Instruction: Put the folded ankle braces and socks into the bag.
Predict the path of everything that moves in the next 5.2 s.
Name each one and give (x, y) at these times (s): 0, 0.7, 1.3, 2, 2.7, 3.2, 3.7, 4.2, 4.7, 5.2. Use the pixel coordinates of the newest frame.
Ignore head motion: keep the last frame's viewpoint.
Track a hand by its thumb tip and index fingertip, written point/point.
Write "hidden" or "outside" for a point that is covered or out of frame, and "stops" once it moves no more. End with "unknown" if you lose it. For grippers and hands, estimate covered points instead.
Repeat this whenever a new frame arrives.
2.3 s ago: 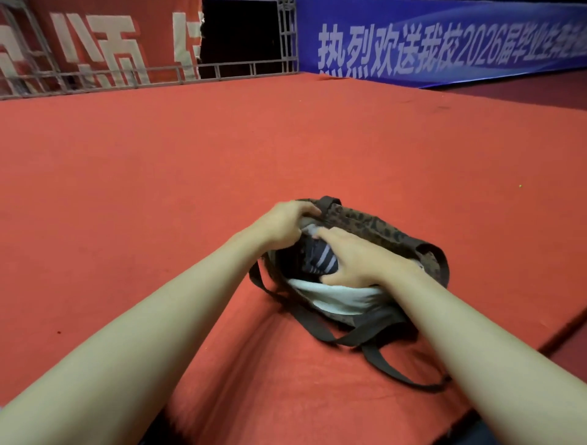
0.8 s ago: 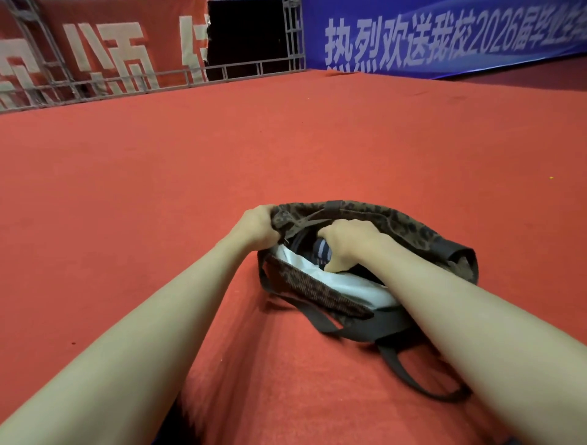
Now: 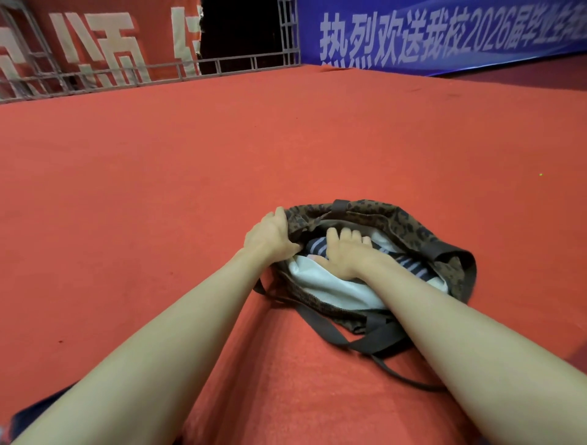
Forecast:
leopard-print tote bag: (367, 271) (363, 259) (360, 264) (335, 331) (335, 331) (335, 331) (335, 331) (365, 293) (369, 293) (370, 270)
black brace with grey stripes: (321, 248) (334, 235) (302, 245) (328, 249) stops
folded navy and purple ankle braces: hidden hidden hidden (109, 435) (106, 436) (209, 300) (311, 236) (382, 222) (387, 240) (413, 252)
left hand: (298, 246)/(282, 226) (264, 219)/(267, 214) (275, 235)/(273, 218) (158, 287)/(181, 280) (91, 406)/(103, 387) (192, 287)/(208, 287) (301, 234)/(307, 224) (368, 225)/(373, 224) (362, 237)/(385, 242) (403, 249)/(375, 247)
right hand: (310, 254)/(334, 236) (290, 241)/(303, 252) (291, 256)/(313, 235) (214, 274)/(216, 277) (92, 436)/(126, 412) (220, 293)/(219, 264) (400, 249)/(420, 231) (468, 234)/(455, 232) (431, 224)/(428, 237) (473, 201)/(469, 214)

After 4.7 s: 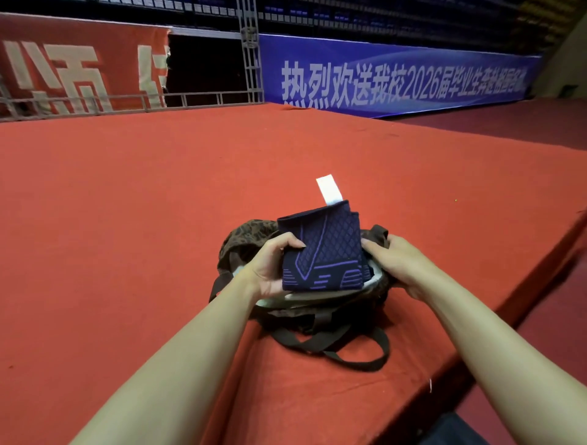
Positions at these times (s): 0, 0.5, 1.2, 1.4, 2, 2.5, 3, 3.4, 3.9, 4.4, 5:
leopard-print tote bag: (307, 289) (310, 273) (308, 266) (312, 269) (317, 273) (319, 273) (319, 273) (319, 273) (319, 273) (313, 282) (324, 271)
folded navy and purple ankle braces: (323, 250) (348, 261) (326, 249) (325, 249) (345, 261) stops
folded white ankle braces: outside outside outside outside outside outside outside outside (70, 389) (292, 244) (283, 245)
left hand: (306, 249)/(325, 253) (341, 259)/(322, 260) (364, 275)/(369, 253) (360, 272)/(366, 245) (323, 260)/(331, 266) (157, 289)/(176, 296) outside outside (91, 340)/(131, 361) (227, 250)/(247, 252) (238, 242)/(249, 233)
right hand: (358, 237)/(359, 249) (386, 219)/(384, 229) (385, 221)/(383, 228) (392, 223)/(390, 227) (371, 226)/(381, 225) (281, 252)/(277, 254) outside outside (141, 338)/(147, 324) (305, 234)/(307, 225) (303, 239)/(306, 228)

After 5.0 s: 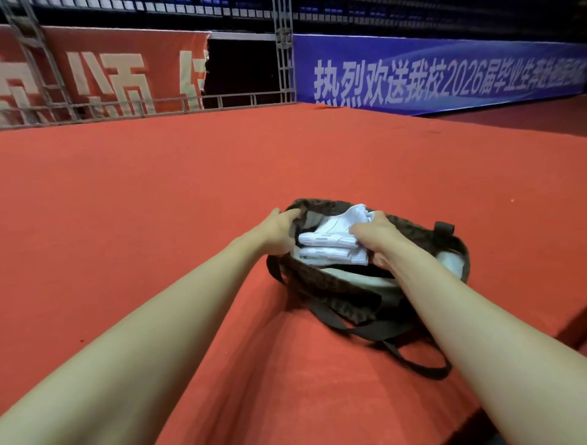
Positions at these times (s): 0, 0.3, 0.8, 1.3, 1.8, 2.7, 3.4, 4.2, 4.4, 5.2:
leopard-print tote bag: (371, 268) (362, 263) (366, 261) (370, 264) (366, 263) (244, 334) (244, 334) (244, 334) (244, 334) (364, 261)
folded white ankle braces: (332, 239) (319, 239) (320, 241) (325, 245) (323, 245) (331, 247) stops
folded pink ankle braces: outside outside outside outside outside outside outside (126, 358) (241, 292) (337, 224)
left hand: (284, 235)/(294, 226) (281, 230)/(287, 222) (301, 247)/(293, 216) (331, 253)/(301, 220) (306, 247)/(296, 230) outside outside (145, 299)/(147, 296) (226, 250)/(230, 257) (274, 195)/(275, 203)
right hand: (351, 233)/(353, 223) (337, 233)/(350, 224) (339, 238)/(351, 219) (353, 233)/(343, 231) (348, 239)/(356, 235) (68, 372)/(69, 374) outside (173, 309)/(179, 304) (255, 272)/(255, 252) (342, 227)/(339, 222)

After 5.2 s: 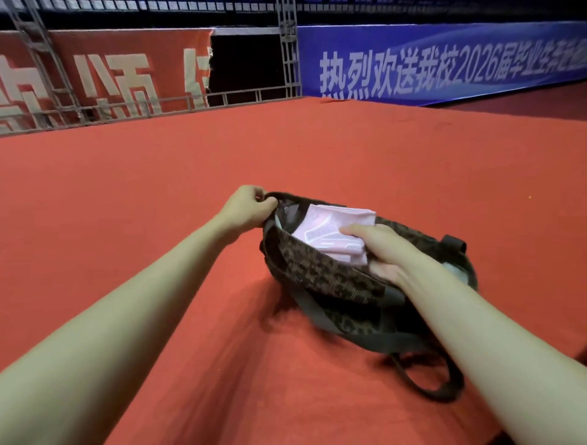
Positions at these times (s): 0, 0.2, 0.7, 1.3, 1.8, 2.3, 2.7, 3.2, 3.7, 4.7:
leopard-print tote bag: (362, 275) (362, 267) (357, 261) (356, 262) (361, 265) (362, 271) stops
folded pink ankle braces: (335, 234) (313, 224) (310, 224) (307, 239) (311, 235) (303, 249) stops
stack of black braces with white lines: outside outside outside outside outside outside outside outside outside (105, 286)
left hand: (269, 202)/(270, 210) (280, 192)/(282, 199) (281, 176)/(286, 184) (267, 192)/(269, 197) (270, 210)/(282, 220) (225, 246)/(238, 238) outside/(27, 357) outside outside (55, 275)/(63, 255)
right hand: (342, 235)/(338, 230) (317, 230)/(309, 218) (295, 228)/(287, 219) (302, 215)/(306, 231) (304, 236)/(322, 242) (277, 259)/(284, 265) (104, 366)/(114, 359) outside outside (90, 283)/(112, 292)

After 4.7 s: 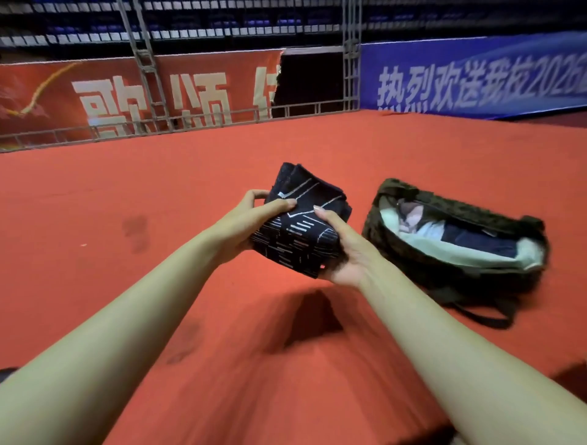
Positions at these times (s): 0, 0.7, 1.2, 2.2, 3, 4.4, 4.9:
stack of black braces with white lines: (301, 220) (478, 194) (462, 205) (438, 206) (447, 201) stops
folded black braces with pink lines: hidden hidden hidden hidden hidden (40, 391) (243, 285)
left hand: (295, 203)/(280, 199) (418, 204)/(426, 202) (406, 248)/(409, 248) (402, 186)/(407, 187) (370, 216)/(393, 210) unknown
right hand: (310, 211)/(302, 226) (481, 186)/(474, 190) (466, 189)/(468, 199) (450, 197)/(460, 199) (472, 204)/(472, 216) (56, 369)/(68, 384) (248, 279)/(247, 284)

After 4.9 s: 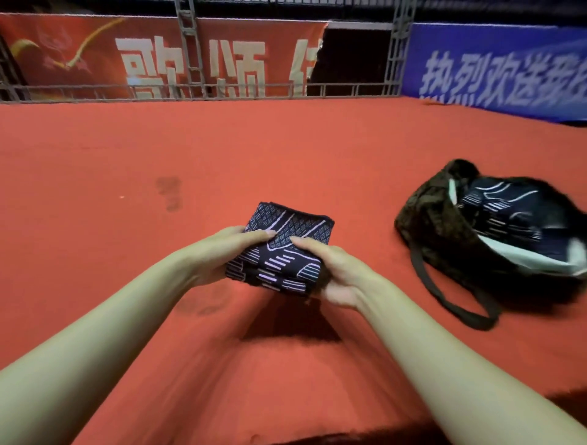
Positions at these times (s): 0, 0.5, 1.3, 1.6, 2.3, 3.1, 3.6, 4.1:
leopard-print tote bag: (491, 240) (491, 240) (491, 240) (510, 248) (518, 241) (513, 238) (524, 235) (537, 232)
folded black braces with pink lines: (283, 250) (540, 199) (571, 217) (565, 225) (586, 233) outside outside outside
right hand: (288, 245)/(282, 251) (561, 191)/(536, 192) outside/(573, 218) outside (578, 222)/outside outside unknown

